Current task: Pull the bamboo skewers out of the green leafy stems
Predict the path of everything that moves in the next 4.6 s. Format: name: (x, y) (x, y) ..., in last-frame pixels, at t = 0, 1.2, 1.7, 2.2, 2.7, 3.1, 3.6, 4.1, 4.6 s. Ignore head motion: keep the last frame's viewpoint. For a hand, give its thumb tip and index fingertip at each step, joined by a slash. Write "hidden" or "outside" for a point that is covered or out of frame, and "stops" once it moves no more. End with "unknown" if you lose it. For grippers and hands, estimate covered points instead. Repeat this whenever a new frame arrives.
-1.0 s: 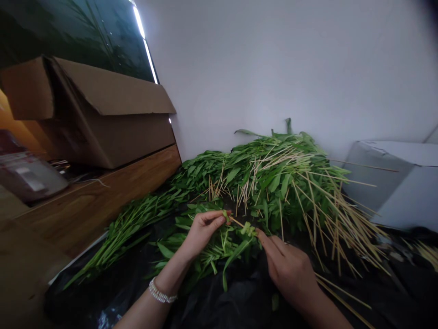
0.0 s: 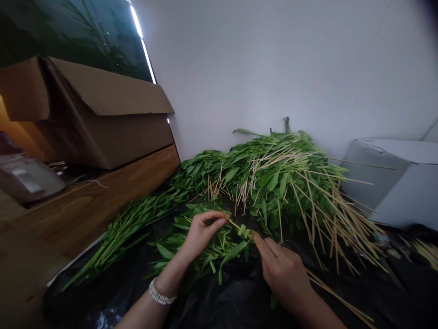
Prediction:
bamboo skewer threaded with leafy stems: (247, 234) (249, 235) (287, 204) (299, 200) (274, 212) (250, 230) (247, 231) stops
short green leafy stem: (222, 226) (231, 233) hidden hidden hidden hidden hidden hidden hidden
short green leafy stem: hidden hidden hidden hidden (212, 222) (213, 213) (222, 220) (225, 223) (226, 223)
left hand: (227, 220)/(229, 217) (238, 231)/(238, 218) (215, 226)/(226, 216) (231, 242)/(241, 237) (229, 226)/(231, 222) (214, 210)/(217, 203) (223, 215)/(228, 212) (228, 222)/(233, 215) (228, 223)/(232, 218)
right hand: (265, 249)/(252, 234) (266, 250)/(252, 235) (304, 223)/(298, 211) (310, 219)/(305, 211) (289, 229)/(281, 218) (268, 244)/(257, 231) (267, 247)/(253, 232) (267, 249)/(254, 234) (266, 249)/(253, 236)

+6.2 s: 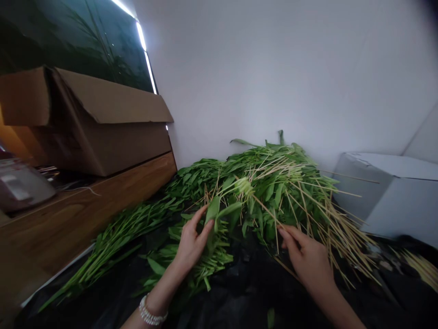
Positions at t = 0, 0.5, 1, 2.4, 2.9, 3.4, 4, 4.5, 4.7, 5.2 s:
bamboo skewer threaded with leafy stems: (249, 193) (252, 188) (251, 162) (295, 63) (275, 155) (275, 155) (275, 155) (275, 155) hidden hidden
thin bamboo skewer: hidden hidden (321, 310) (321, 310) (321, 310) (325, 308) (343, 289) (288, 266) (289, 267) (280, 266)
green stem with a broad leaf: hidden hidden hidden hidden hidden hidden hidden hidden (216, 239) (214, 230)
left hand: (213, 223)/(211, 206) (219, 230)/(224, 227) (221, 236)/(227, 234) (220, 233)/(226, 232) (220, 233)/(226, 231) (220, 230)/(224, 228) (227, 242)/(232, 236) (223, 245)/(224, 240) (224, 247)/(225, 244) (214, 220)/(216, 212)
right hand: (283, 233)/(278, 230) (286, 230)/(284, 223) (297, 215)/(289, 203) (336, 135)/(327, 122) (327, 182)/(319, 174) (314, 281)/(316, 289) (322, 269)/(311, 263) (265, 251)/(261, 250) (264, 252)/(260, 252) (263, 256)/(255, 242)

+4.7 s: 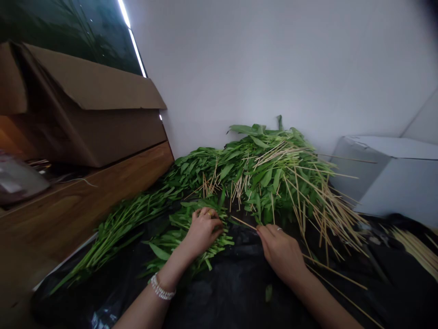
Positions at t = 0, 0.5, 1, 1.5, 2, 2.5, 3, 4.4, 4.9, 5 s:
thin bamboo skewer: (284, 244) (276, 243) (275, 246) (276, 246) (276, 246) (276, 247) (280, 253) (275, 262) (274, 259) (276, 255)
green stem with a broad leaf: (215, 224) (213, 215) (224, 223) (224, 224) (208, 240) (208, 237) (210, 238) (210, 242) (211, 240) (203, 227)
left hand: (223, 230)/(224, 228) (212, 205)/(213, 199) (223, 215)/(224, 208) (222, 214)/(222, 209) (221, 211)/(224, 210) (223, 213)/(226, 209) (226, 217)/(227, 215) (230, 220)/(230, 222) (226, 215)/(226, 217) (215, 207)/(216, 208)
right hand: (261, 233)/(258, 233) (260, 236)/(252, 225) (258, 239)/(250, 227) (259, 239)/(251, 227) (259, 239)/(251, 227) (259, 239)/(250, 227) (259, 241)/(250, 229) (255, 245)/(247, 236) stops

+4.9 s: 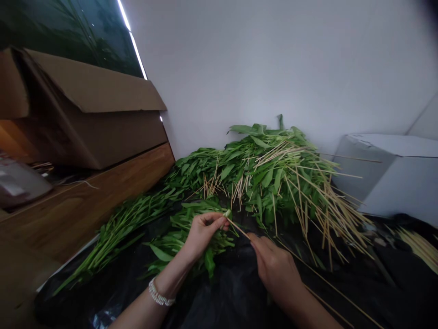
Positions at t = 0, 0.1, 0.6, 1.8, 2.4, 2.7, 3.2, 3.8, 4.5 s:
thin bamboo skewer: (275, 261) (277, 258) (274, 257) (274, 261) (295, 242) (293, 243) (277, 248) (276, 252) (274, 257)
green stem with a broad leaf: (211, 242) (203, 229) (208, 237) (217, 248) (292, 217) (282, 240) (236, 262) (230, 264) (227, 266)
green stem with a narrow leaf: hidden hidden hidden hidden hidden (220, 227) (215, 216) (216, 219) (219, 223)
left hand: (226, 217)/(227, 219) (215, 208)/(216, 209) (223, 216)/(223, 214) (237, 230)/(234, 230) (233, 234)/(237, 231) (230, 246)/(232, 243) (219, 212)/(220, 207) (222, 216)/(222, 213) (226, 221)/(224, 220)
right hand: (258, 246)/(247, 235) (259, 245)/(249, 235) (258, 246)/(248, 233) (253, 245)/(244, 234) (279, 229)/(270, 221) (276, 231)/(266, 223) (262, 241)/(252, 230) (259, 244)/(249, 231) (258, 247)/(246, 234)

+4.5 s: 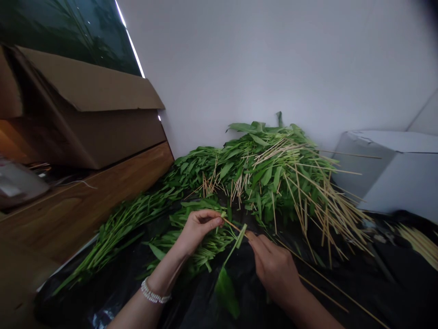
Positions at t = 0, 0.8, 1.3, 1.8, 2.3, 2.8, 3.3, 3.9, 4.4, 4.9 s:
thin bamboo skewer: (272, 255) (286, 243) (287, 245) (288, 244) (283, 245) (274, 252) stops
green stem with a broad leaf: (225, 265) (246, 246) (243, 245) (243, 245) (235, 252) (228, 263) stops
green stem with a narrow leaf: (218, 222) (239, 233) (238, 233) (238, 233) (235, 235) (231, 242) stops
short green leafy stem: hidden hidden (212, 221) (215, 212) (213, 216) (213, 214) (217, 218) stops
left hand: (224, 220)/(222, 219) (213, 209)/(220, 206) (214, 227)/(222, 228) (215, 216)/(218, 216) (219, 217)/(220, 213) (216, 211)/(219, 206) (219, 215)/(225, 210) (220, 216)/(226, 210) (220, 215)/(220, 214) (222, 217)/(220, 211)
right hand: (257, 245)/(244, 232) (270, 233)/(260, 222) (271, 230)/(262, 222) (270, 230)/(262, 222) (265, 234)/(256, 226) (256, 241)/(248, 233) stops

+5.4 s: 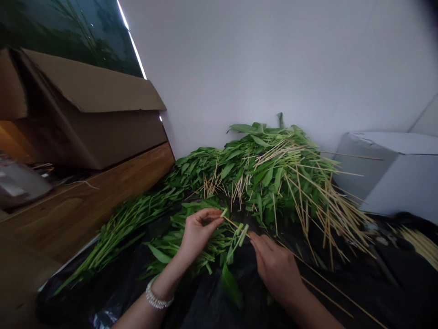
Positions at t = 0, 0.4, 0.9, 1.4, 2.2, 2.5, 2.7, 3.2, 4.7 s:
thin bamboo skewer: (273, 255) (272, 255) (271, 256) (280, 249) (298, 243) (294, 245) (294, 245) (295, 245) (280, 250)
green stem with a broad leaf: (227, 263) (226, 265) (223, 268) (231, 258) (262, 238) (252, 241) (248, 242) (245, 242) (234, 256)
green stem with a narrow leaf: (232, 244) (230, 245) (229, 247) (233, 240) (251, 229) (247, 229) (246, 229) (245, 230) (236, 240)
short green leafy stem: (220, 218) (219, 218) (222, 223) (237, 221) (253, 212) (252, 211) (252, 211) (251, 211) (237, 222)
short green leafy stem: hidden hidden hidden hidden hidden hidden hidden (219, 233) (213, 214)
left hand: (224, 219)/(222, 214) (221, 217)/(222, 213) (224, 223)/(223, 221) (220, 217)/(224, 215) (220, 226)/(225, 228) (219, 227)/(222, 228) (223, 226)/(219, 230) (224, 233)/(224, 233) (217, 214)/(218, 207)
right hand: (257, 244)/(248, 235) (256, 245)/(247, 235) (255, 248)/(244, 236) (264, 239)/(254, 229) (283, 228)/(273, 217) (277, 227)/(271, 218) (276, 228)/(270, 218) (276, 228)/(269, 218) (262, 238)/(253, 230)

